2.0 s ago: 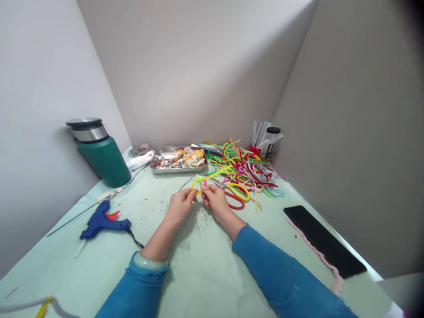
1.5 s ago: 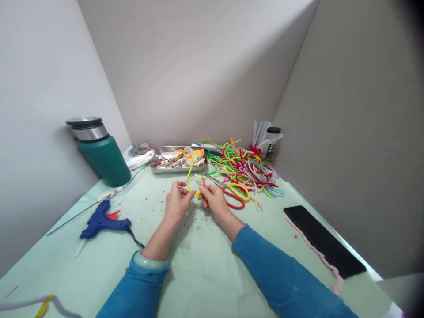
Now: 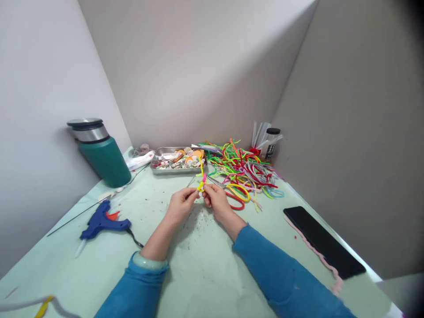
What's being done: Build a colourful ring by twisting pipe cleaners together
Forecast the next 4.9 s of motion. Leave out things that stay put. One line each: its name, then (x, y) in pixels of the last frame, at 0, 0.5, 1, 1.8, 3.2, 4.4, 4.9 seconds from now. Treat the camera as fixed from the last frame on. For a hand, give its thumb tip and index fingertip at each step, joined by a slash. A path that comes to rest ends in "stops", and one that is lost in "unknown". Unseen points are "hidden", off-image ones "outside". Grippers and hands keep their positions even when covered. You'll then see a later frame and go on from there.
wire wrapped with yellow, pink and green pipe cleaners: (201, 183) (196, 181) (197, 178) (194, 183) (197, 186) (180, 169) (201, 183)
left hand: (199, 193)/(201, 194) (190, 189)/(194, 190) (191, 190)/(194, 189) (188, 193)/(192, 194) (195, 193)/(194, 205) (180, 179)/(184, 179) (198, 191)/(200, 196)
right hand: (204, 185)/(205, 192) (199, 190)/(200, 194) (205, 185)/(206, 184) (207, 184)/(203, 191) (198, 188)/(203, 196) (205, 184)/(200, 185) (206, 183)/(206, 190)

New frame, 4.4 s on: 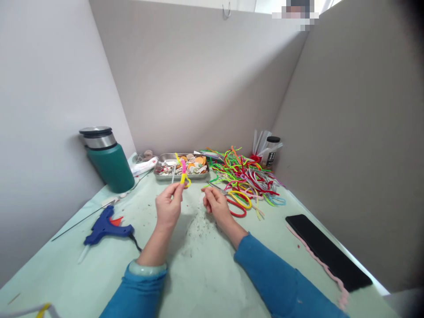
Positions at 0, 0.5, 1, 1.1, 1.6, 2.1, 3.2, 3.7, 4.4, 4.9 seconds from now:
wire wrapped with yellow, pink and green pipe cleaners: (184, 176) (204, 190) (204, 189) (202, 188) (196, 188) (195, 189) (193, 188) (203, 191) (201, 194) (200, 196)
left hand: (183, 186)/(186, 186) (200, 198)/(203, 202) (199, 199)/(200, 208) (198, 198)/(200, 206) (193, 197)/(195, 203) (193, 197)/(195, 203) (191, 194)/(193, 204) (199, 204)/(200, 206) (200, 202)/(196, 216) (199, 200)/(197, 214)
right hand: (207, 191)/(203, 192) (209, 190)/(208, 196) (211, 189)/(209, 195) (208, 191)/(207, 196) (206, 192)/(205, 193) (207, 191)/(206, 196) (209, 191)/(211, 193) (201, 196)/(202, 196) (204, 192)/(205, 199) (203, 195)/(205, 199)

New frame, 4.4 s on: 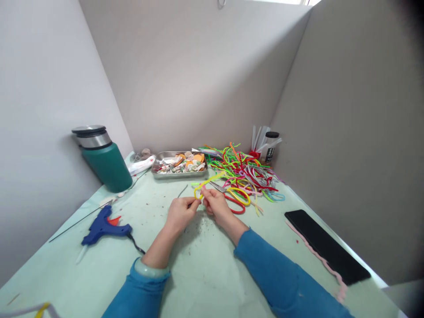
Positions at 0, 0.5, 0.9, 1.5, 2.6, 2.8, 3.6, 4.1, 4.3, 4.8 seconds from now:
left hand: (199, 200)/(195, 213) (197, 198)/(196, 212) (199, 197)/(202, 196) (200, 199)/(203, 197) (196, 192)/(198, 195) (199, 195)/(200, 198) (193, 195)/(197, 195) (199, 200)/(198, 207) (195, 195)/(195, 206) (198, 198)/(197, 211)

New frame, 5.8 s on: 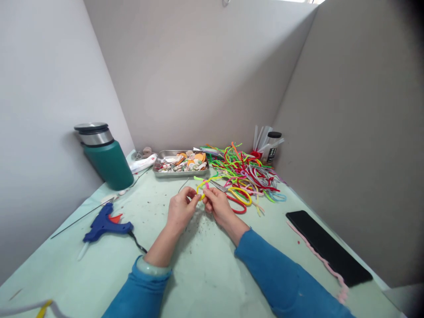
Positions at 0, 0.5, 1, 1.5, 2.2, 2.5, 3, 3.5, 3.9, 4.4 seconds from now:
left hand: (200, 195)/(197, 198) (201, 197)/(203, 200) (199, 196)/(201, 198) (202, 194)/(204, 199) (194, 194)/(198, 194) (195, 190)/(198, 194) (197, 200)/(202, 204) (198, 199)/(200, 204) (203, 200)/(203, 204) (203, 198)/(201, 212)
right hand: (205, 189)/(206, 195) (207, 189)/(208, 195) (207, 187)/(205, 193) (206, 189)/(206, 196) (205, 190)/(206, 196) (207, 188)/(206, 195) (200, 200)/(202, 207) (200, 199)/(201, 198) (205, 187)/(207, 197) (204, 189)/(207, 197)

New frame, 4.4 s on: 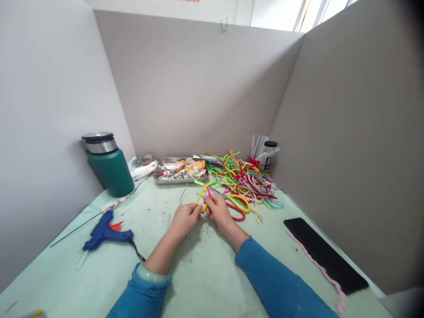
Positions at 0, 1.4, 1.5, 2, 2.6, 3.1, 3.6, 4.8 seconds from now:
left hand: (202, 205)/(200, 220) (201, 202)/(203, 207) (202, 203)/(205, 208) (197, 201)/(198, 210) (194, 204)/(197, 209) (194, 204)/(196, 208) (202, 208)/(203, 215) (200, 204)/(201, 208)
right hand: (204, 196)/(206, 204) (203, 198)/(202, 205) (204, 198)/(205, 204) (204, 197)/(205, 204) (204, 197)/(204, 207) (199, 203)/(199, 201) (204, 197)/(207, 206) (206, 196)/(208, 204)

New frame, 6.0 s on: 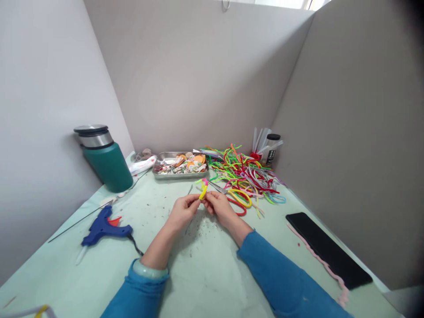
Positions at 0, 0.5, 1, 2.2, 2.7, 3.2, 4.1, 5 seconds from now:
left hand: (203, 201)/(207, 199) (193, 197)/(198, 196) (195, 202)/(198, 207) (200, 200)/(200, 207) (198, 197)/(197, 201) (200, 200)/(206, 196) (200, 202)/(204, 203) (196, 196)/(199, 202)
right hand: (205, 193)/(204, 200) (203, 194)/(203, 200) (202, 195)/(204, 202) (205, 191)/(208, 200) (205, 192)/(206, 200) (210, 188)/(210, 195) (208, 189)/(207, 195) (205, 195)/(201, 197)

